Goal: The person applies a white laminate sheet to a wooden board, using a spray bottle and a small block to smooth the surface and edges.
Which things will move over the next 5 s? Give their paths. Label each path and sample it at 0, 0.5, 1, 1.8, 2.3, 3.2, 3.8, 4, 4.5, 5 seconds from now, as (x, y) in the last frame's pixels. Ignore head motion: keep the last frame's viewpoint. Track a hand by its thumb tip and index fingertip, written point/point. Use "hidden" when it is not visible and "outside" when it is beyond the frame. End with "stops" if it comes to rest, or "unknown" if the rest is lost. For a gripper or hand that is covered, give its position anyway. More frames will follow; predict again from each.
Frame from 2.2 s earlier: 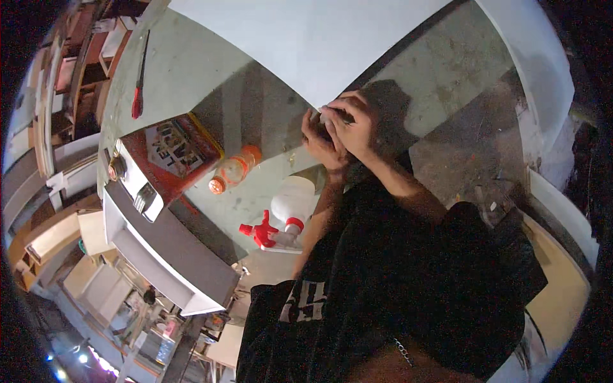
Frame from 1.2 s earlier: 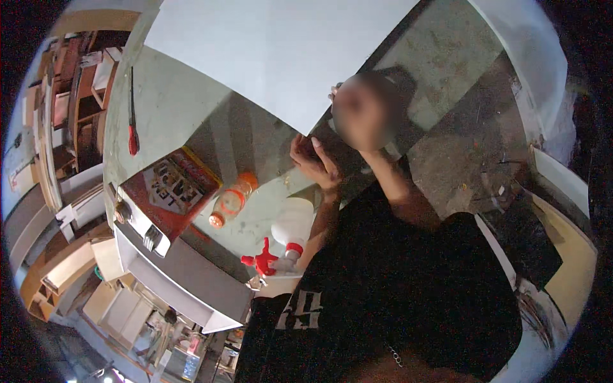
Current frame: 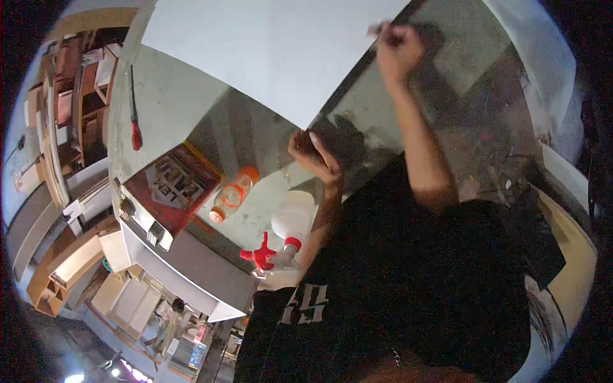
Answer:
small folded piece of sandpaper: (376, 32) (389, 24) (366, 44) (359, 50) (374, 40) (365, 59) (369, 49) (370, 47) (360, 64) (387, 27)
right hand: (380, 30)/(387, 39) (392, 21)/(398, 27) (370, 44)/(376, 47) (372, 45)/(376, 47) (383, 32)/(384, 31) (371, 43)/(378, 46) (369, 43)/(375, 47) (372, 44)/(378, 49) (366, 51)/(373, 55) (392, 23)/(396, 22)

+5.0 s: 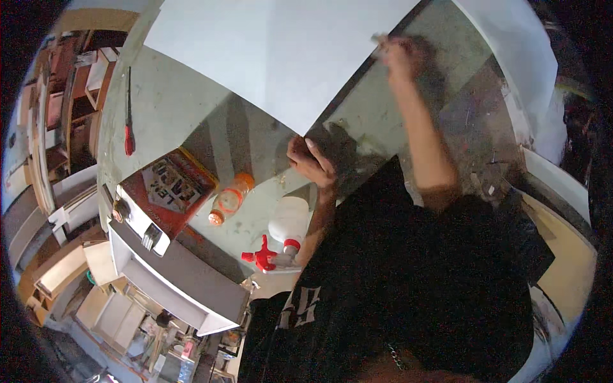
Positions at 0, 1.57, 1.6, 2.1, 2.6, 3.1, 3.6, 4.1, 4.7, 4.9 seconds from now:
small folded piece of sandpaper: (379, 42) (387, 39) (393, 34) (400, 26) (403, 23) (421, 12) hidden hidden (389, 48) (392, 43)
left hand: (309, 140)/(298, 137) (308, 140)/(296, 137) (308, 140)/(297, 137) (309, 140)/(297, 137) (307, 141)/(296, 139) (304, 142)/(290, 142) (299, 163)/(283, 166) (369, 51)/(349, 40) (364, 49)/(342, 38) (357, 47)/(335, 39)
right hand: (384, 38)/(387, 37) (396, 27)/(395, 27) (400, 21)/(399, 22) (406, 22)/(405, 22) (405, 16)/(408, 19) (423, 8)/(427, 10) (398, 32)/(397, 26) (401, 29)/(404, 34) (391, 33)/(397, 39) (396, 23)/(403, 32)

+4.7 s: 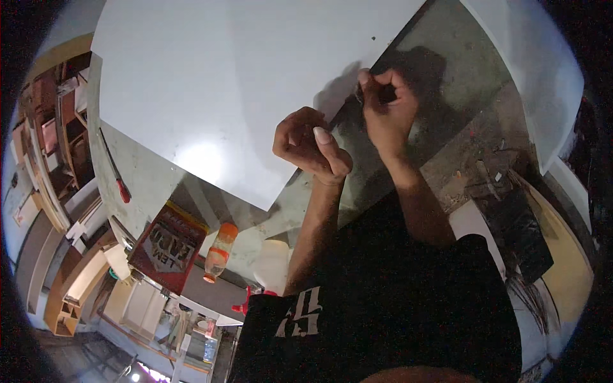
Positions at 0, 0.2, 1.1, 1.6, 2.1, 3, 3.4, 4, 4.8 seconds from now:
small folded piece of sandpaper: (360, 94) (365, 84) (384, 44) (398, 32) (368, 65) (373, 62) (369, 62) (400, 19) (372, 57)
left hand: (316, 125)/(284, 115) (305, 126)/(276, 117) (303, 121)/(275, 107) (302, 117)/(280, 102) (304, 120)/(280, 106) (306, 118)/(282, 105) (306, 116)/(283, 103) (310, 116)/(284, 100) (304, 115)/(283, 101)
right hand: (364, 70)/(373, 77) (373, 50)/(383, 61) (387, 24)/(396, 35) (405, 17)/(411, 27) (375, 49)/(384, 52) (385, 41)/(389, 44) (376, 50)/(385, 55) (407, 14)/(417, 22) (377, 37)/(388, 48)

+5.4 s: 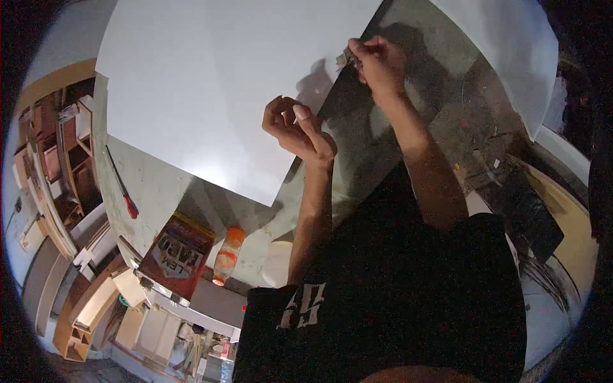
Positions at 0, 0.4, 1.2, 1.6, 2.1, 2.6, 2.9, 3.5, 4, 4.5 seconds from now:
small folded piece of sandpaper: (345, 57) (369, 46) (350, 53) (357, 42) (361, 34) (345, 54) (374, 10) (344, 52) (343, 56) (354, 23)
right hand: (355, 38)/(365, 46) (375, 32)/(376, 34) (364, 39)/(367, 46) (363, 39)/(367, 44) (365, 31)/(369, 34) (358, 45)/(364, 46) (378, 9)/(382, 12) (360, 36)/(367, 37) (358, 45)/(364, 44) (370, 10)/(376, 12)

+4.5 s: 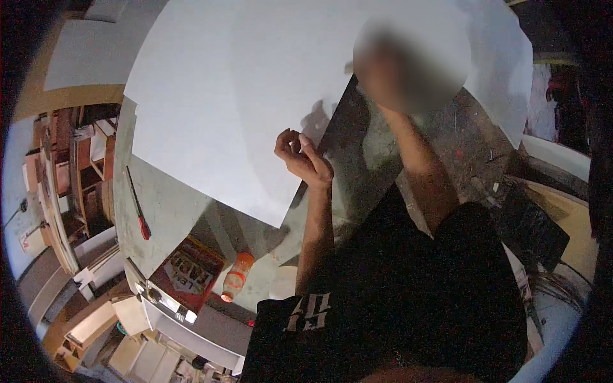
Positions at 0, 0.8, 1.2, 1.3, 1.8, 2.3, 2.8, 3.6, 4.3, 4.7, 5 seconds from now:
small folded piece of sandpaper: (349, 68) (364, 42) (370, 32) (365, 45) (357, 55) (371, 30) (353, 60) (371, 36) (360, 74) (363, 68) (360, 67)
left hand: (302, 135)/(287, 128) (303, 133)/(290, 127) (306, 133)/(292, 126) (303, 133)/(289, 127) (305, 134)/(292, 127) (306, 132)/(292, 126) (305, 134)/(292, 128) (311, 133)/(292, 126) (361, 150)/(351, 145) stops
right hand: (361, 55)/(366, 57) (368, 39)/(376, 38) (371, 32)/(379, 35) (364, 39)/(372, 42) (363, 40)/(373, 46) (370, 33)/(378, 42) (365, 42)/(374, 48) (367, 31)/(378, 37) (368, 64)/(370, 69) stops

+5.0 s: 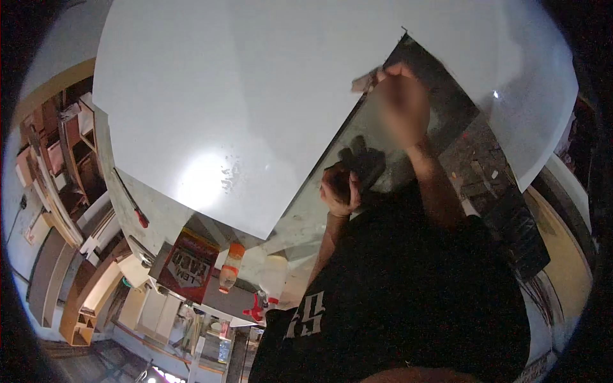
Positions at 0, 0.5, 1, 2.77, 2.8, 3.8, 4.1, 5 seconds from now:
small folded piece of sandpaper: (364, 82) (357, 90) (340, 106) (344, 88) (345, 90) (349, 74) (362, 40) (370, 42)
left hand: (353, 174)/(339, 166) (352, 172)/(337, 165) (343, 173)/(328, 163) (338, 163)/(317, 151) (339, 163)/(319, 151) (338, 158)/(316, 144) (335, 159)/(316, 147) (343, 161)/(323, 149)
right hand: (378, 75)/(382, 83) (371, 84)/(378, 86) (347, 103)/(354, 105) (352, 74)/(358, 82) (353, 77)/(359, 85) (358, 59)/(365, 71) (375, 31)/(384, 46) (377, 42)/(383, 49)

